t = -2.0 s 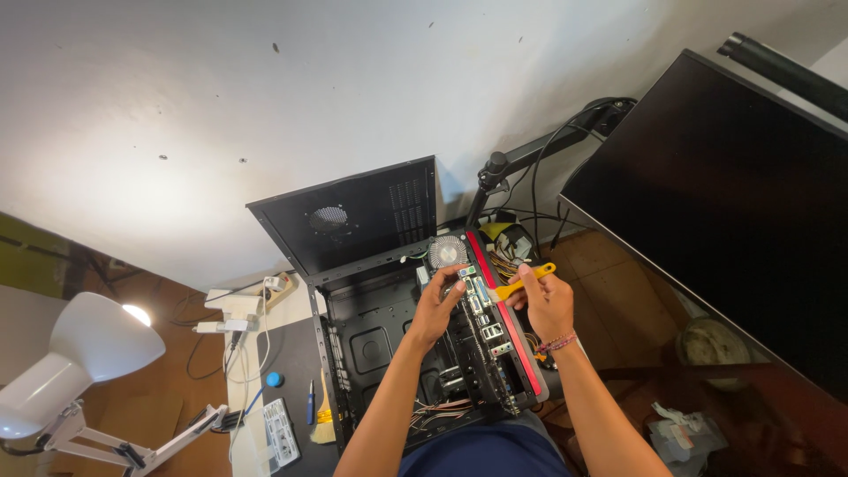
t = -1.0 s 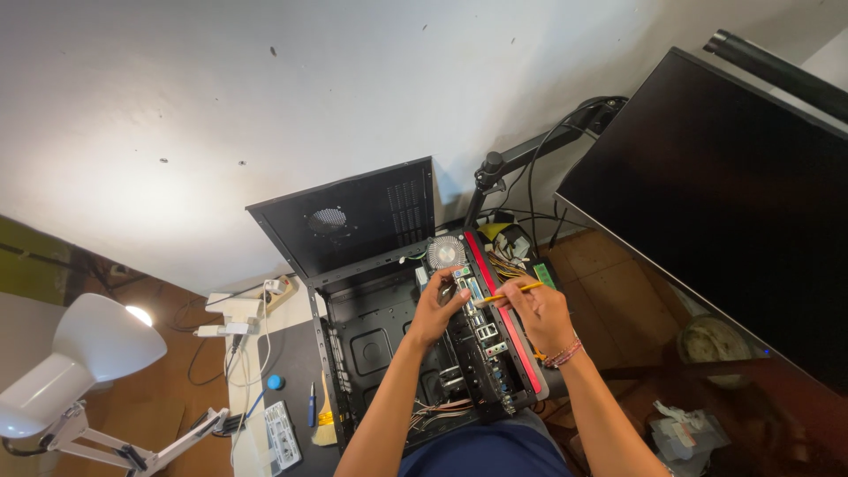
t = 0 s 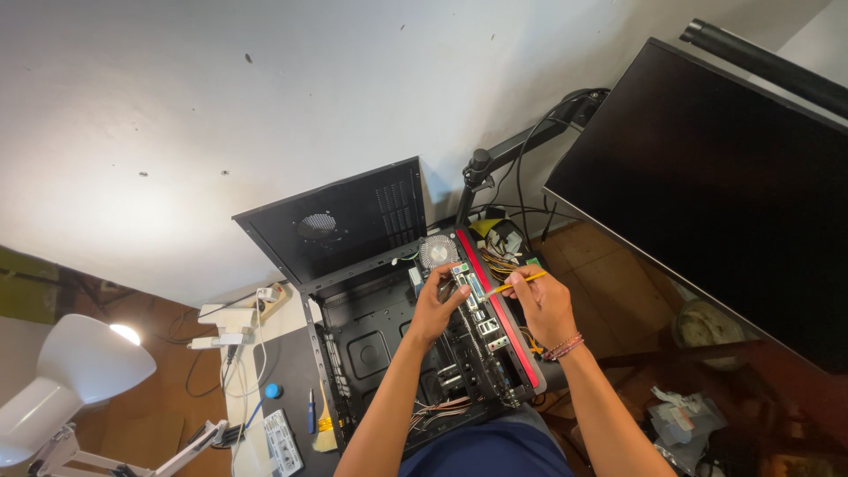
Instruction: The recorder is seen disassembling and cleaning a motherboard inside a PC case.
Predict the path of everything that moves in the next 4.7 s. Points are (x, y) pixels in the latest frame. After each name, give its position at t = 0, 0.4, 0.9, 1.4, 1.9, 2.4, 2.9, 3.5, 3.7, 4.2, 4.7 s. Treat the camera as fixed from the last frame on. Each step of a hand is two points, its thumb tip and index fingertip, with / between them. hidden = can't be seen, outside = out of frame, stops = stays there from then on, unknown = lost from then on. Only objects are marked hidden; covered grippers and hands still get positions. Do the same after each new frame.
small yellow-handled brush: (511, 285) (512, 283) (505, 272) (504, 274) (491, 269) (488, 270) (508, 284) (513, 269) (509, 272) (513, 276) (501, 291)
right hand: (515, 277)/(510, 279) (515, 274)/(507, 278) (506, 265)/(495, 270) (505, 269)/(496, 271) (486, 263)/(483, 260) (485, 263)/(480, 266) (505, 271)/(495, 271) (517, 263)/(507, 254) (511, 259)/(501, 262) (519, 261)/(506, 267) (497, 283)/(493, 283)

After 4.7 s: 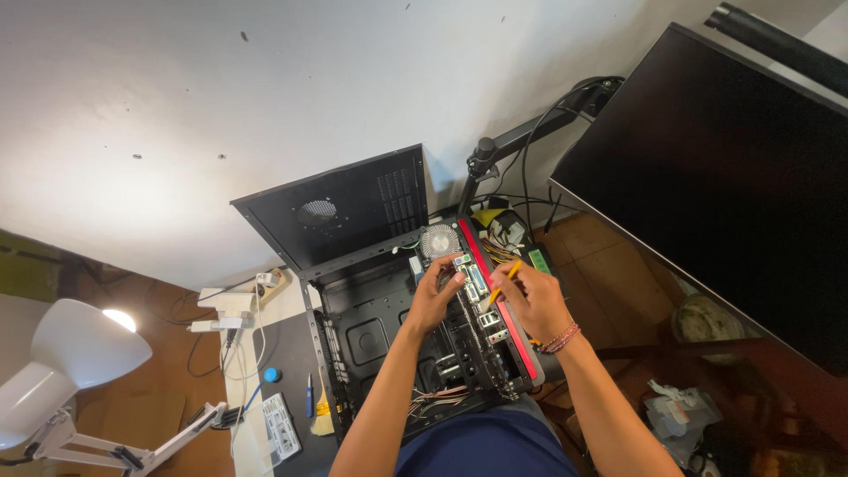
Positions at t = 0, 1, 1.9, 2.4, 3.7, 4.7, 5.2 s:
small yellow-handled brush: (501, 285) (502, 289) (506, 301) (505, 297) (514, 309) (506, 305) (501, 307)
right hand: (497, 277)/(493, 277) (499, 281)/(499, 280) (504, 292)/(504, 295) (504, 287)/(503, 288) (510, 307)/(503, 307) (502, 301)/(500, 300) (497, 300)/(495, 306)

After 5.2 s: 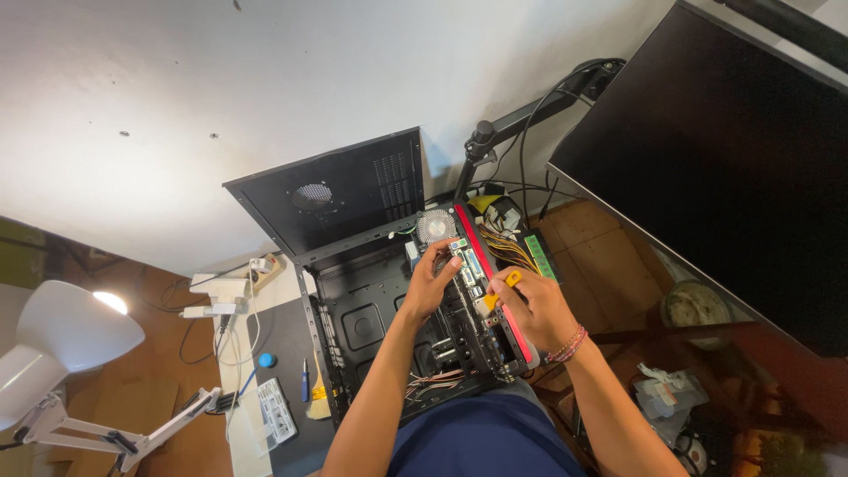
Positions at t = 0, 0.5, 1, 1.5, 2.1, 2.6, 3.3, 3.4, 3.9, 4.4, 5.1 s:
small yellow-handled brush: (500, 291) (523, 270) (510, 271) (519, 296) (529, 294) (534, 295) (526, 292) (524, 293) (534, 313) (541, 309) (533, 304)
right hand: (496, 285)/(494, 291) (533, 255)/(520, 263) (513, 255)/(506, 268) (522, 282)/(514, 289) (542, 284)/(529, 289) (550, 281)/(537, 287) (527, 278)/(516, 289) (527, 280)/(515, 291) (541, 301)/(532, 308) (557, 302)/(547, 305) (544, 297)/(532, 300)

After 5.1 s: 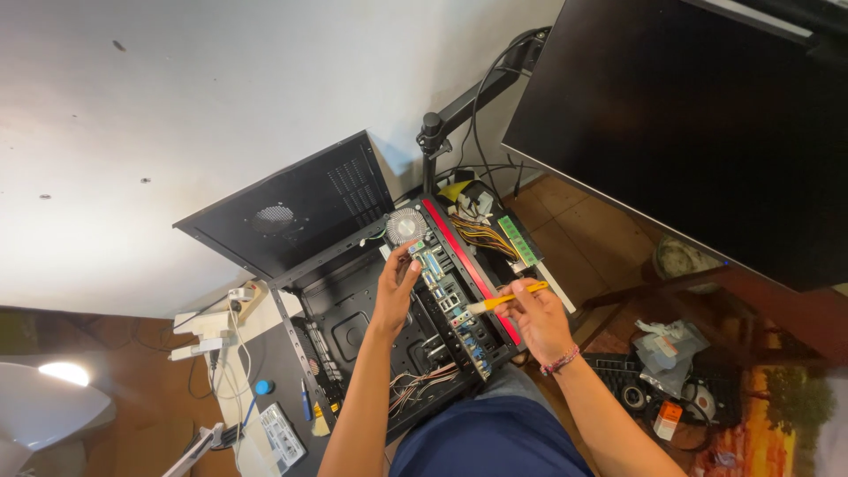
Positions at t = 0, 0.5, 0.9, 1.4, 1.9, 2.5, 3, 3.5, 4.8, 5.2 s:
small yellow-handled brush: (507, 298) (531, 253) (521, 242) stops
motherboard: (452, 311) (446, 312) (456, 304) (463, 306) (467, 304) (458, 318) (452, 326) (444, 328) (453, 316) (459, 315)
left hand: (419, 262)/(417, 243) (412, 263)/(408, 243) (423, 255)/(419, 238) (430, 258)/(427, 240) (431, 257)/(428, 238) (432, 266)/(420, 259) (439, 283)/(405, 272) (425, 301)/(393, 288) (407, 313)/(391, 298) (407, 316)/(397, 302)
right hand: (521, 286)/(510, 290) (547, 254)/(543, 248) (528, 239)/(527, 234) (526, 240)/(531, 239) (470, 292)/(464, 286) (455, 302)/(451, 293) (450, 300)/(449, 299) (448, 306)/(449, 297) (473, 289)/(480, 267) (478, 288)/(486, 265)

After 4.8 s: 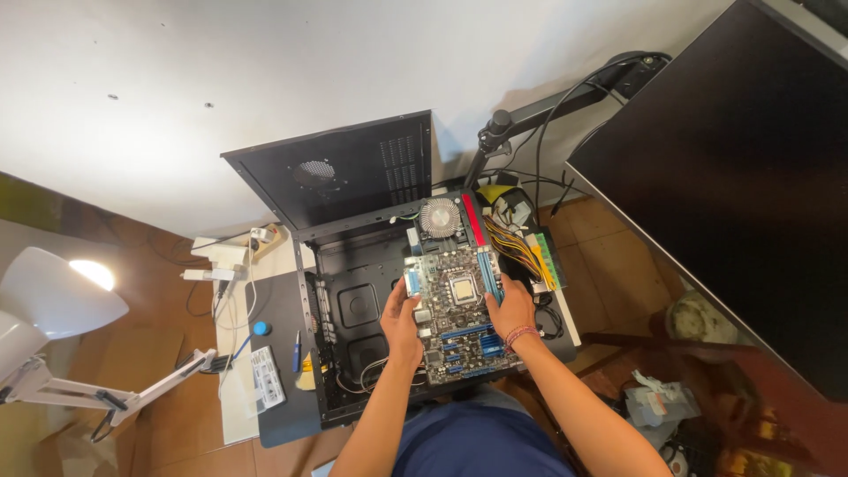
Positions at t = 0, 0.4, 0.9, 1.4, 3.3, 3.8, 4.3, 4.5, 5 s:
right hand: (488, 294)/(501, 274) (492, 294)/(507, 274) (489, 296)/(501, 273) (486, 299)/(504, 271) (459, 336)/(453, 316) (465, 340)/(457, 322) (465, 341)/(461, 322) (462, 341)/(459, 320) (522, 331)/(521, 314)

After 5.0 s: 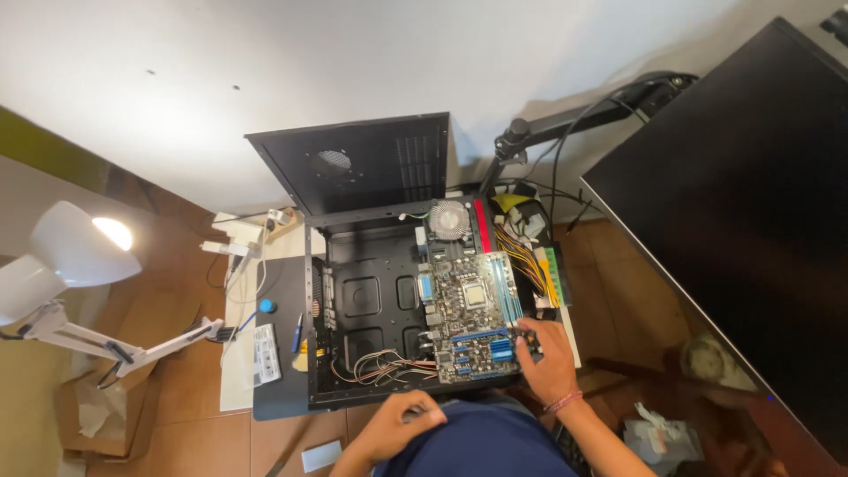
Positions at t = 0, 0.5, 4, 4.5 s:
left hand: (438, 417)/(438, 418) (404, 377)/(396, 391) (335, 418)/(331, 417) (345, 429)/(343, 427)
right hand: (521, 339)/(521, 322) (541, 321)/(541, 311) (574, 367)/(574, 365) (557, 281)/(558, 275)

